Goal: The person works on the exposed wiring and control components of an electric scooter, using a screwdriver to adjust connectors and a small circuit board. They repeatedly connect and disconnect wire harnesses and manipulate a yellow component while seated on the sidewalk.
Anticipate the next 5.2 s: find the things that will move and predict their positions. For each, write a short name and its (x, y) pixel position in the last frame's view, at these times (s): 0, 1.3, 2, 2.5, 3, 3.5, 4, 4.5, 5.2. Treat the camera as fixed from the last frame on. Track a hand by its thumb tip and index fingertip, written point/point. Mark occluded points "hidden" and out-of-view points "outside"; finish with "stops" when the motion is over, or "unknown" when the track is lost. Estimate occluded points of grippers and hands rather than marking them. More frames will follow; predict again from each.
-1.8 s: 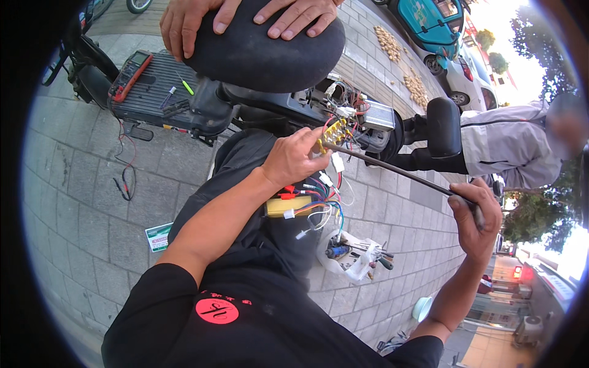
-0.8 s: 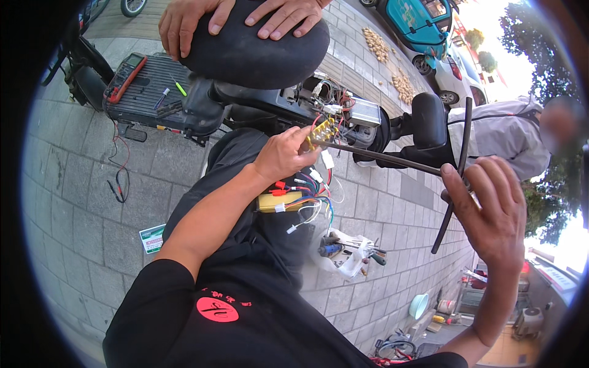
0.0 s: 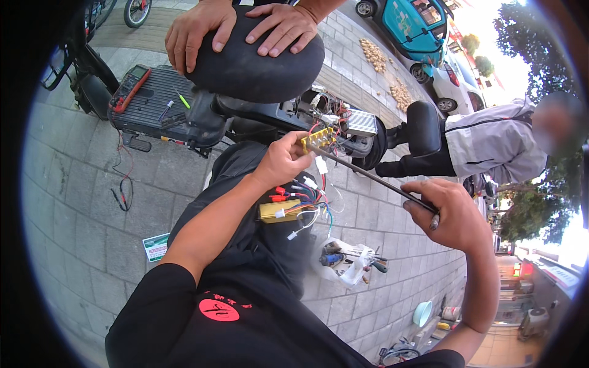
T-handle socket wrench: (385, 184) (361, 200) (355, 202) (377, 204) (331, 288) (321, 283) (313, 278) (411, 254) (406, 173)
yellow terminal block with wires: (318, 139) (316, 137) (318, 137) (310, 142) (315, 141) (316, 140) (307, 136) (315, 135) (315, 140)
left hand: (312, 156)/(311, 139) (311, 128)/(318, 140) (313, 129)/(318, 140) (307, 129)/(318, 138) (315, 154)/(317, 143) (317, 151)/(314, 143) (311, 142)/(312, 143) (316, 142)/(320, 138) (320, 152)/(323, 147)
right hand: (413, 204)/(410, 189) (380, 226)/(379, 211) (386, 227)/(375, 224) (408, 229)/(400, 218) (322, 284)/(319, 282) (269, 285)/(270, 286) (311, 275)/(312, 279) (402, 253)/(396, 255) (449, 193)/(436, 190)

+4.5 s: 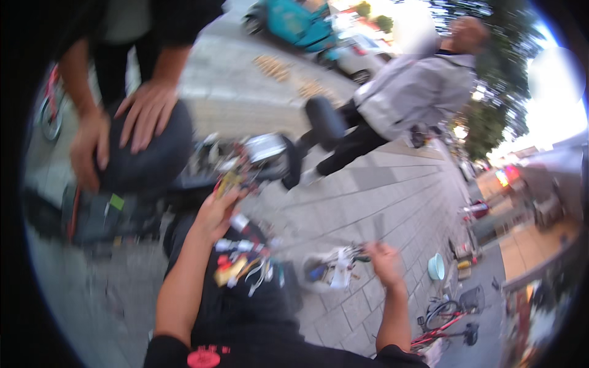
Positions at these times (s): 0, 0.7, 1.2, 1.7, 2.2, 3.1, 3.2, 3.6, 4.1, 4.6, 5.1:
T-handle socket wrench: (375, 241) (321, 179) (305, 177) (298, 197) (290, 196) (307, 316) hidden hidden hidden hidden hidden
yellow terminal block with wires: (229, 183) (232, 188) (230, 189) (231, 190) (233, 190) (237, 191) stops
left hand: (233, 189)/(236, 184) (240, 196)/(242, 190) (239, 191)/(242, 188) (243, 192)/(243, 189) (244, 196)/(244, 194) (242, 205)/(243, 192) (245, 205)/(244, 193) (242, 205)/(242, 195) (247, 207)/(251, 196) stops
right hand: (365, 246)/(362, 248) (371, 177)/(359, 179) (346, 166)/(339, 171) (339, 192)/(326, 206) (332, 200)/(318, 190) (304, 313)/(307, 321) (296, 324)/(300, 328) (281, 322)/(284, 324) (264, 211)/(257, 191) (259, 209)/(263, 214) (263, 212)/(258, 203)

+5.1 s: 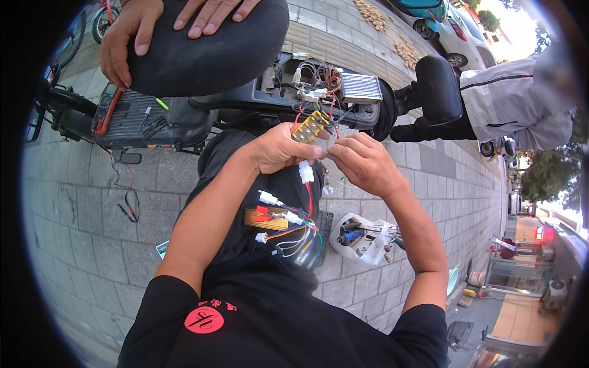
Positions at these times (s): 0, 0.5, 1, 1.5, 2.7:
right hand: (336, 159)/(334, 147) (338, 162)/(337, 147) (341, 142)/(334, 157) (325, 144)/(327, 148) (337, 128)/(335, 144)

